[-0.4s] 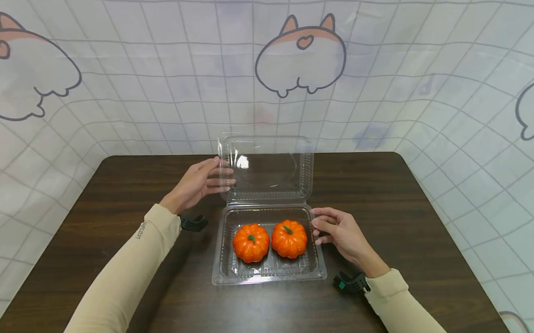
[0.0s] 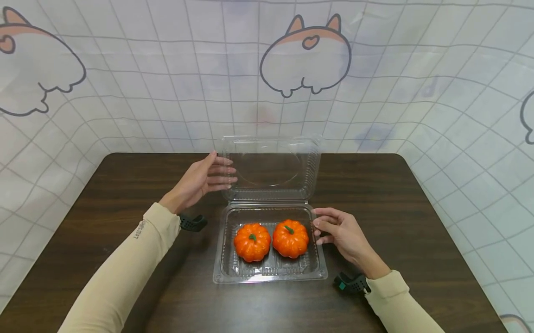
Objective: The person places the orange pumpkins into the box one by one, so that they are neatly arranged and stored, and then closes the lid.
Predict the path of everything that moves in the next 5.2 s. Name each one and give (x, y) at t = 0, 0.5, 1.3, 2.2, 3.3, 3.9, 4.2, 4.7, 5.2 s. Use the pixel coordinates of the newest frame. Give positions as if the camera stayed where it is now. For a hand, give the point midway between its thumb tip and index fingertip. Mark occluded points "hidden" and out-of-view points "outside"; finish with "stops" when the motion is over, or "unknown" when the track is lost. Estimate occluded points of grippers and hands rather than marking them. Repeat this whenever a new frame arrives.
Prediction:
clear plastic clamshell box lid: (270, 167) (271, 174) (272, 179) (273, 200) (276, 223) (275, 230) (274, 234) (275, 237) (277, 244)
left hand: (227, 158) (230, 162) (227, 168) (240, 188) (245, 217) (245, 231) (246, 236) (246, 242) (250, 250)
right hand: (311, 215) (312, 216) (311, 215) (311, 215) (317, 209) (317, 206) (318, 206) (317, 206) (321, 212)

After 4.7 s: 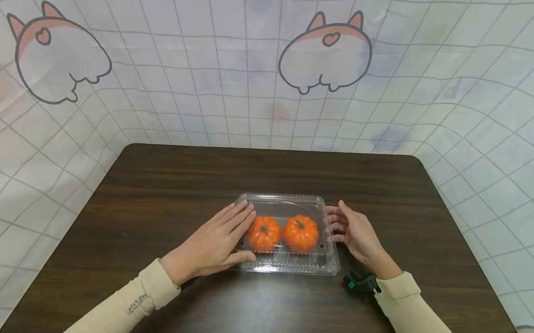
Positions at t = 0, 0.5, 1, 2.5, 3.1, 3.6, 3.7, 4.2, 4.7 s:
left hand: (255, 232) (258, 239) (258, 237) (232, 261) (235, 267) stops
right hand: (327, 203) (330, 210) (333, 250) (327, 265) (325, 269) (326, 268) (326, 268) (324, 268) (321, 269)

